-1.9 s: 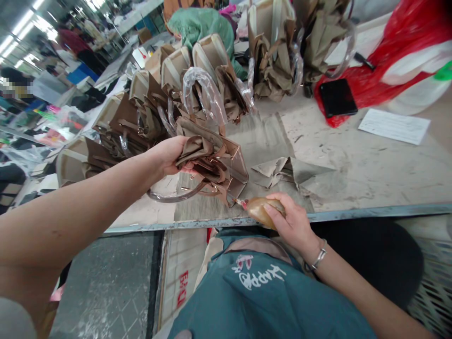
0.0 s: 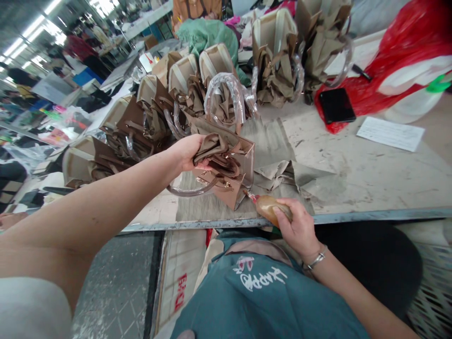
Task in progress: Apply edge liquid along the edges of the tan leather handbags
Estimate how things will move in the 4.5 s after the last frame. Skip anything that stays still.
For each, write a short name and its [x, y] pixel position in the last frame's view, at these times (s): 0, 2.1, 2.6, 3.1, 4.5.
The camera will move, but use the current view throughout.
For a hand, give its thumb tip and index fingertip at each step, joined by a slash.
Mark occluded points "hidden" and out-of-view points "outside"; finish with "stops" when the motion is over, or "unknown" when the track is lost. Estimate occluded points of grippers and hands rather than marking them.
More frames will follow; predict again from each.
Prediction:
amber squeeze bottle with red nozzle: [273, 209] [269, 201] [278, 192] [271, 198] [289, 181]
right hand: [276, 212]/[276, 204] [278, 215]/[269, 209] [286, 207]/[279, 201] [280, 209]/[273, 203] [297, 193]/[297, 183]

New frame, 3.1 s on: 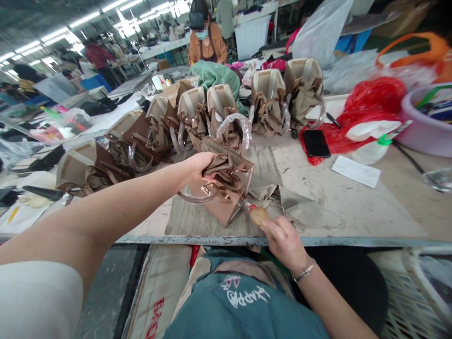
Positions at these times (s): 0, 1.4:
amber squeeze bottle with red nozzle: [260, 218] [275, 204]
right hand: [267, 229]/[262, 223] [282, 216]/[281, 207]

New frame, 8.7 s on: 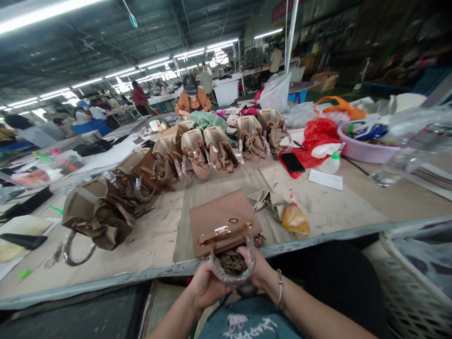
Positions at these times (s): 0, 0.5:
left hand: [225, 267]/[236, 261] [246, 250]/[248, 247]
right hand: [236, 250]/[235, 251] [242, 255]/[249, 262]

